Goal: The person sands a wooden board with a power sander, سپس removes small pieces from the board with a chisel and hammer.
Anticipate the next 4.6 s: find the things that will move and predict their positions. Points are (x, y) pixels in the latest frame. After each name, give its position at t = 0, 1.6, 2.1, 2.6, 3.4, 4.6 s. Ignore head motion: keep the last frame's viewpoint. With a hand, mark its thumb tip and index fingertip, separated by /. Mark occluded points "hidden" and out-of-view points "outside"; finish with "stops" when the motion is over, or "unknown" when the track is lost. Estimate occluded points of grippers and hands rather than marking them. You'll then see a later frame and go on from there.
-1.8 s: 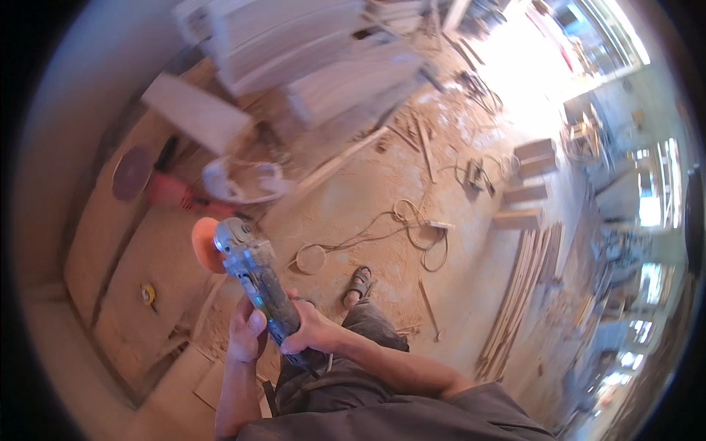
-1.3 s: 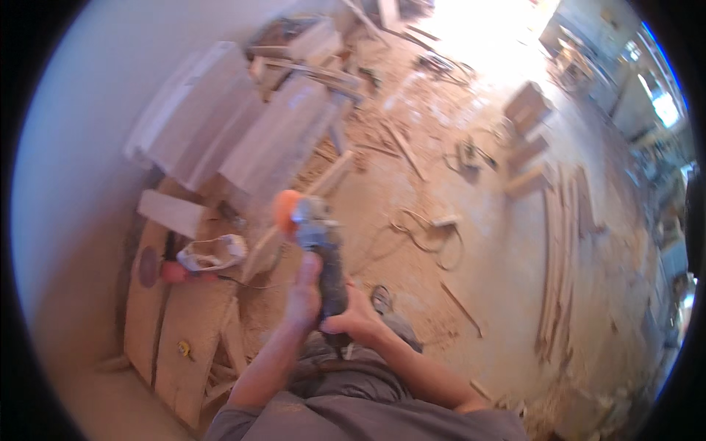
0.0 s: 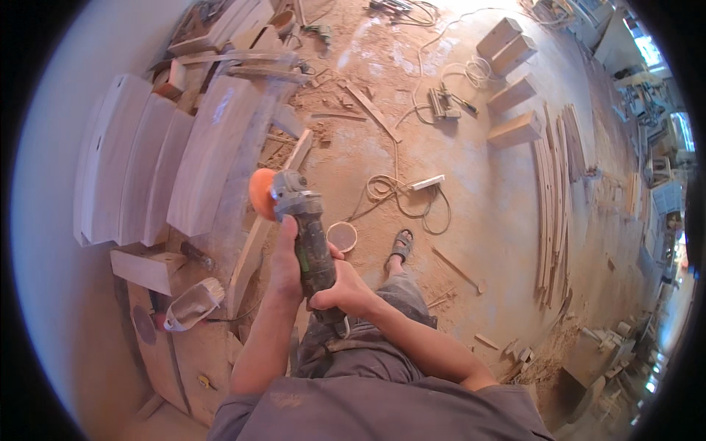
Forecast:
small power sander with orange disc: (307, 240) (286, 197) (272, 149) (258, 129) (245, 137) (266, 146)
white power strip: (427, 182) (455, 180) (443, 175) (436, 167) (436, 155) (426, 155)
left hand: (286, 217)/(327, 237) (282, 155)/(287, 172) (280, 124)/(281, 140) (273, 116)/(269, 124) (257, 119)/(254, 125) (282, 132)/(274, 137)
right hand: (315, 302)/(311, 273) (670, 264)/(667, 262) (645, 252)/(646, 250) (655, 133)/(654, 128) unknown

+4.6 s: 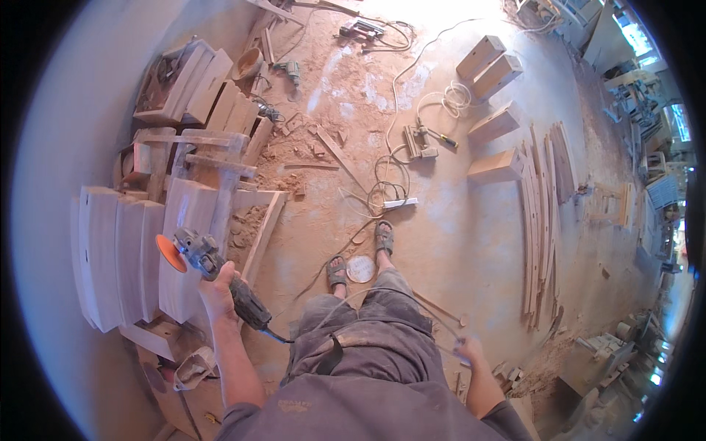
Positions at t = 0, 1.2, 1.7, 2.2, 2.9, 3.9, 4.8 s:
small power sander with orange disc: (221, 278) (281, 250) (284, 266) (292, 267) (330, 247) (337, 237) (274, 222)
left hand: (231, 263)/(226, 265) (300, 245)/(289, 243) (296, 260)/(292, 265) (301, 260)/(298, 265) (342, 246)/(336, 249) (350, 231)/(345, 235) (291, 229)/(292, 224)
right hand: (455, 347)/(458, 340) (483, 258)/(478, 245) (478, 312)/(473, 303) (460, 259)/(455, 251) (401, 222)/(406, 211) (399, 225)/(399, 228) (306, 270)/(308, 252)

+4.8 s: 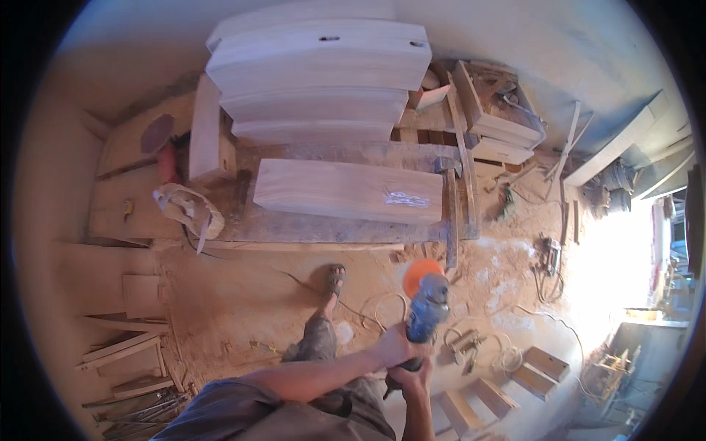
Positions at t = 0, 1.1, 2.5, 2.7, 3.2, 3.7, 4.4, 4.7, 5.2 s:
small power sander with orange disc: (422, 320) (401, 242) (390, 254) (437, 261) (442, 249) (422, 242) (410, 256) (465, 256) (379, 234)
left hand: (428, 351)/(425, 338) (422, 268)/(417, 263) (424, 278)/(420, 276) (450, 283)/(441, 283) (453, 274)/(444, 275) (442, 268)/(435, 269) (439, 278)/(432, 274) (477, 258)/(478, 263) (395, 239)/(393, 233)
right hand: (388, 366)/(399, 355) (386, 298)/(406, 281) (397, 313)/(413, 290) (412, 314)/(432, 295) (416, 298)/(433, 282) (410, 297)/(423, 281) (410, 311)/(422, 291) (457, 306)/(457, 290) (412, 283)/(375, 274)

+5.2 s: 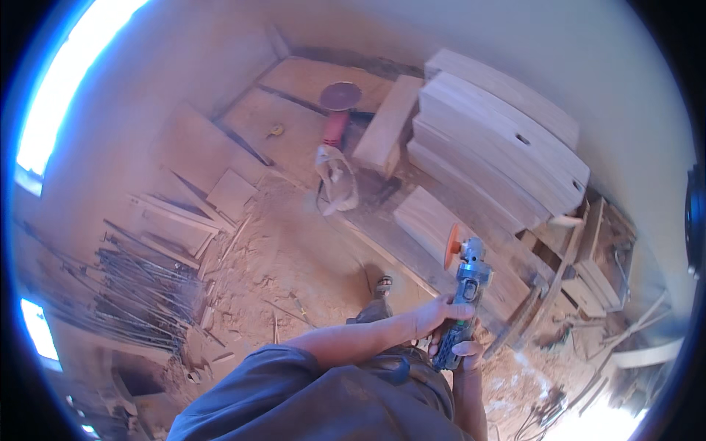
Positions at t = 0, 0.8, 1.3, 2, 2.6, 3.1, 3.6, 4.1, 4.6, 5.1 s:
small power sander with orange disc: (463, 300) (280, 154) (299, 152) (298, 134) stops
thick wooden board with slots: (458, 251) (458, 251) (458, 251) (450, 258) (431, 286) (437, 277) (451, 267) (447, 273) (454, 269) (454, 267)
short pointed wood sliver: hidden hidden hidden hidden hidden (459, 211) (459, 211) (459, 211) (458, 202) (477, 258)
left hand: (471, 312)/(472, 306) (294, 158)/(293, 165) (312, 159)/(302, 173) (416, 191)/(409, 190) (378, 223)/(382, 230) (388, 230)/(390, 220) (401, 227)/(398, 220) (437, 218)/(444, 206) (443, 219)/(447, 220) (457, 257)/(467, 254)
right hand: (458, 348)/(440, 324) (405, 302)/(411, 300) (408, 308)/(417, 305) (521, 296)/(518, 303) (496, 345)/(492, 334) (502, 331)/(502, 321) (509, 312)/(512, 305) stops

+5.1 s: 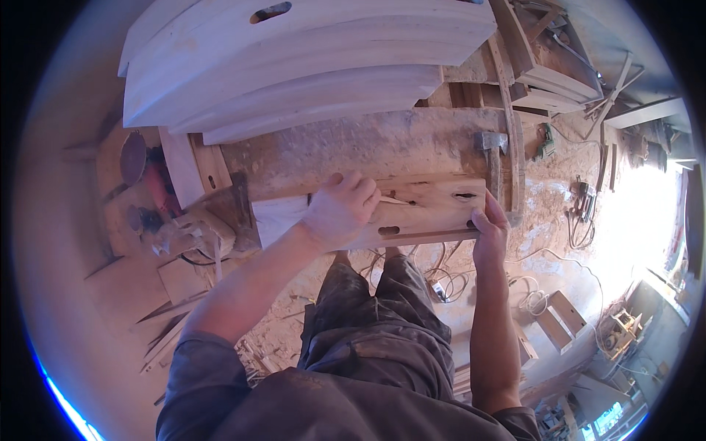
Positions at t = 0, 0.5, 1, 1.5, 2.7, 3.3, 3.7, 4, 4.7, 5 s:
long thin wooden strip: (448, 252) (448, 252) (448, 252) (448, 252) (459, 210) (454, 208) (484, 243) (502, 262) (395, 270) (325, 249)
short pointed wood sliver: (386, 200) (346, 174) (315, 155) stops
left hand: (363, 210)/(372, 196) (288, 190)/(302, 178) (277, 170)/(271, 161) (282, 175)/(276, 179) (350, 197)/(340, 155) (350, 204)/(336, 161) (326, 205)/(313, 170) (337, 198)/(331, 177) (377, 272)/(376, 262) (340, 249)/(338, 247)
right hand: (475, 211)/(479, 187) (471, 208)/(476, 187) (449, 255)/(451, 246) (426, 303)/(426, 299) (442, 232)/(443, 231) (434, 230)/(433, 230) (454, 270)/(449, 269) (466, 303)/(462, 300) (354, 321)/(346, 320) (318, 300)/(314, 295)

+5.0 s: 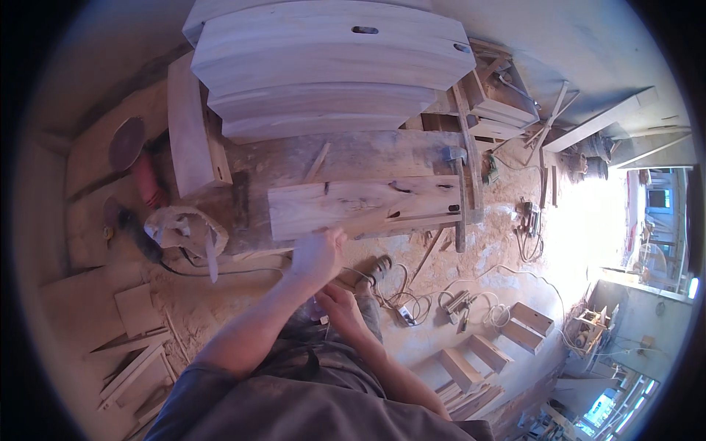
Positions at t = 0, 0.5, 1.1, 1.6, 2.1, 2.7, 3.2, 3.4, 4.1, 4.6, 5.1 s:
small power sander with orange disc: (130, 226) (130, 226) (130, 226) (130, 226) (136, 227) (161, 307) (279, 310) (424, 283) (538, 299) (500, 284) (464, 272)
long thin wooden strip: (336, 234) (342, 208) stops
left hand: (346, 237)/(343, 238) (321, 222)/(331, 209) outside (90, 283)/(97, 270) (147, 216)/(133, 226) (160, 295)/(158, 296) (309, 343)/(298, 306) (442, 319)/(441, 286) (555, 292)/(541, 288) (507, 261)/(507, 276) (340, 210)/(337, 192)
right hand: (321, 294)/(315, 292) (430, 259)/(428, 254) (412, 242)/(409, 237) (384, 258)/(383, 254) (351, 304)/(353, 296) (286, 307)/(284, 296) (330, 362)/(307, 328) (435, 333)/(406, 303) (529, 321)/(511, 299) (492, 309)/(477, 292) (452, 307)/(453, 281)

